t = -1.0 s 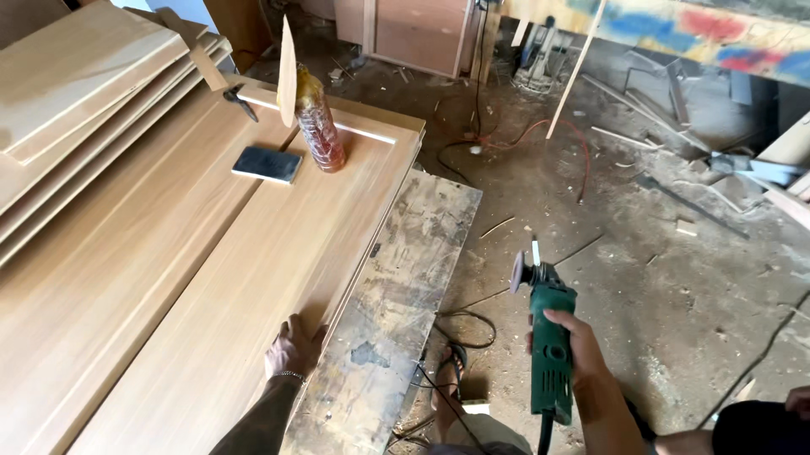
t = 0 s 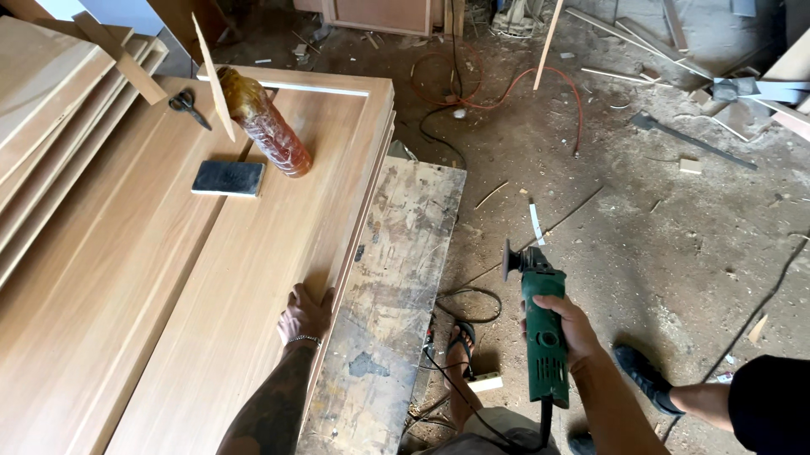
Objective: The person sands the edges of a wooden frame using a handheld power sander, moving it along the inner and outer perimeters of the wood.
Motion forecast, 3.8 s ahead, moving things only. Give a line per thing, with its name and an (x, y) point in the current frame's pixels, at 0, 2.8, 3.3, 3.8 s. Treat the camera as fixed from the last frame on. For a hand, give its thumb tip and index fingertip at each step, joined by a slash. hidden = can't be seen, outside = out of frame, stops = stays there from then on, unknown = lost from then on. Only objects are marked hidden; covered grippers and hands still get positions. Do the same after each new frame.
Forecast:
green corded power sander: (543, 322) (592, 141) (589, 111) (542, 62)
right hand: (535, 299)/(525, 298) (589, 113)/(590, 113) (579, 78)/(579, 86) (532, 32)/(520, 54)

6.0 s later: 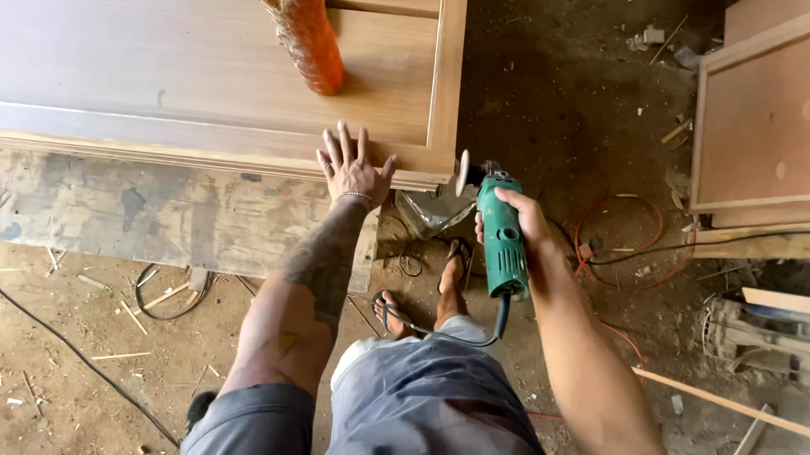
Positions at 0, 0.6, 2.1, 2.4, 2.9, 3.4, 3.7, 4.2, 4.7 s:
green corded power sander: (501, 227) (497, 223) (493, 234) (493, 233) (490, 223) (491, 197) (491, 183) (492, 164) (494, 138)
left hand: (398, 157)/(364, 130) (387, 160)/(372, 131) (386, 164)/(372, 136) stops
right hand: (492, 189)/(481, 211) (484, 184)/(478, 203) (483, 196)/(477, 215) (483, 193)/(475, 212) (479, 185)/(471, 204) (481, 160)/(476, 176) (482, 147)/(478, 165) (484, 128)/(479, 148) (487, 101)/(481, 125)

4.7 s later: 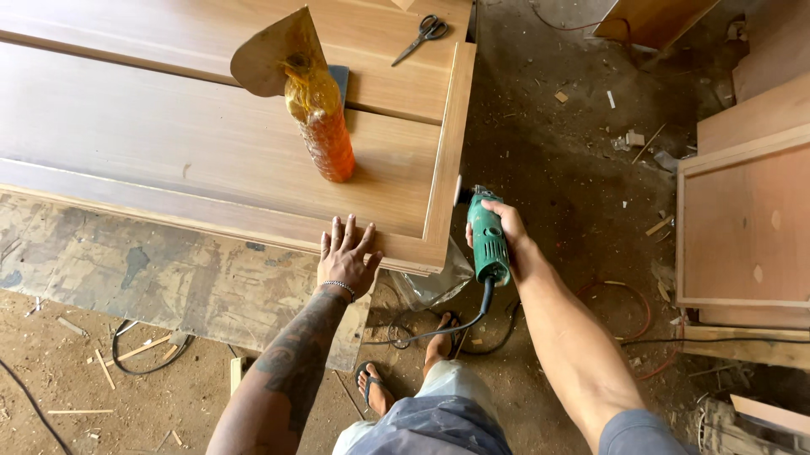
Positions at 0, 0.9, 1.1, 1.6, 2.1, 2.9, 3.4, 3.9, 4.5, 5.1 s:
green corded power sander: (486, 234) (487, 197) (488, 194) (500, 202) (616, 146) (537, 270) (504, 324) (485, 314) (488, 290) (490, 230)
left hand: (381, 253)/(373, 225) (379, 255)/(370, 228) (380, 253)/(371, 226) (389, 254)/(376, 222) (420, 365)/(410, 384) (457, 254)/(429, 240) (414, 233)/(392, 249) (411, 231)/(394, 247) (410, 235)/(392, 252) (401, 241)/(389, 253)
right hand: (481, 202)/(475, 220) (482, 166)/(479, 183) (481, 164)/(477, 183) (497, 169)/(492, 187) (621, 109)/(599, 123) (530, 230)/(519, 251) (490, 277)/(481, 302) (474, 276)/(465, 298) (478, 253)/(472, 271) (481, 195)/(476, 211)

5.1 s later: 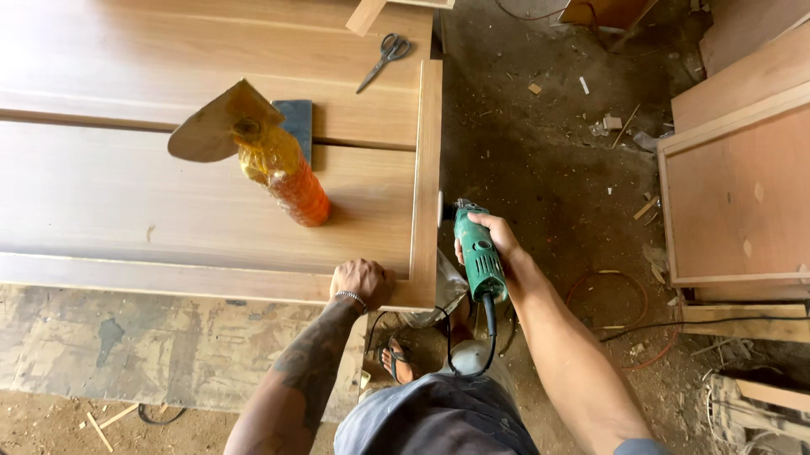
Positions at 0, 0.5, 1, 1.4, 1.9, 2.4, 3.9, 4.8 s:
green corded power sander: (477, 250) (471, 206) (473, 176) (472, 163) (475, 164) (471, 155) (473, 85) (477, 163)
left hand: (387, 275)/(376, 287) (382, 271)/(372, 290) (385, 277)/(374, 295) (383, 271)/(372, 295) (425, 179)/(415, 194) (423, 176)/(417, 196) (423, 175)/(419, 194) (427, 181)/(422, 199)
right hand: (464, 217)/(461, 232) (461, 176)/(460, 191) (462, 144)/(461, 161) (463, 133)/(455, 151) (467, 132)/(464, 151) (462, 124)/(461, 143) (464, 55)/(459, 75) (470, 131)/(465, 154)

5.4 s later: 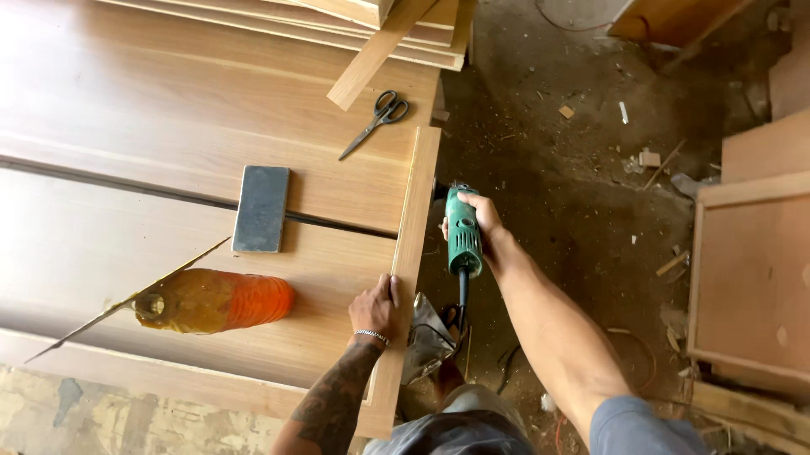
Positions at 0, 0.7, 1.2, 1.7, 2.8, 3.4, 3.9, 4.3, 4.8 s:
green corded power sander: (462, 227) (565, 268) (609, 202) (574, 109) (522, 99) (509, 93) (493, 98) (483, 104) (472, 108)
left hand: (398, 278)/(391, 293) (422, 295)/(385, 287) (430, 232)/(384, 213) (437, 195)/(403, 209) (436, 216)/(406, 233) (417, 215)/(391, 230) stops
right hand: (456, 196)/(453, 212) (556, 231)/(538, 251) (590, 168)/(575, 194) (537, 97)/(537, 118) (486, 96)/(478, 99) (471, 91)/(466, 93) (458, 99)/(454, 100) (447, 104)/(444, 103) (438, 108)/(435, 108)

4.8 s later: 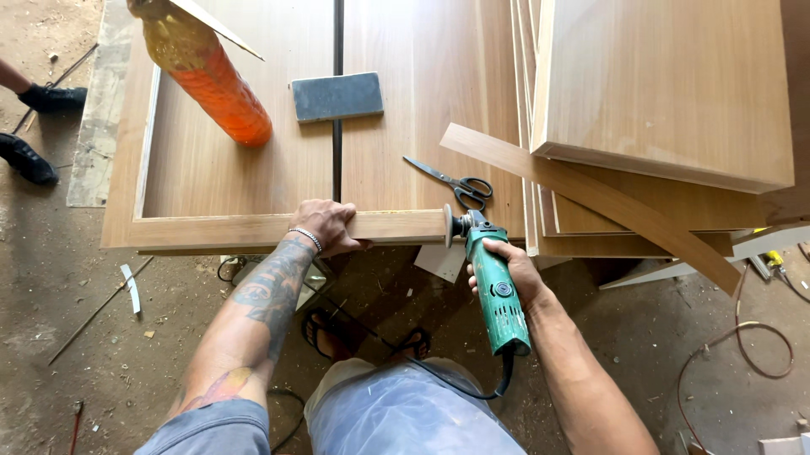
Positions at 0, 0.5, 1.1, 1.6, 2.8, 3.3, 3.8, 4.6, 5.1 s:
green corded power sander: (495, 282) (498, 294) (495, 297) (493, 279) (498, 299) (489, 301) (490, 274) (503, 317) (499, 310)
left hand: (361, 247)/(342, 225) (360, 244)/(342, 219) (349, 211)/(350, 211) (344, 214)/(351, 214) (344, 214)/(349, 214) (344, 226)/(344, 211) (346, 234)/(343, 212) (366, 250)/(340, 221) (361, 247)/(341, 218)
right hand: (482, 244)/(486, 242) (483, 256)/(484, 258) (481, 254)/(478, 268) (479, 238)/(476, 254) (486, 258)/(480, 273) (477, 262)/(482, 260) (476, 238)/(479, 241) (498, 275)/(497, 269) (487, 268)/(492, 262)

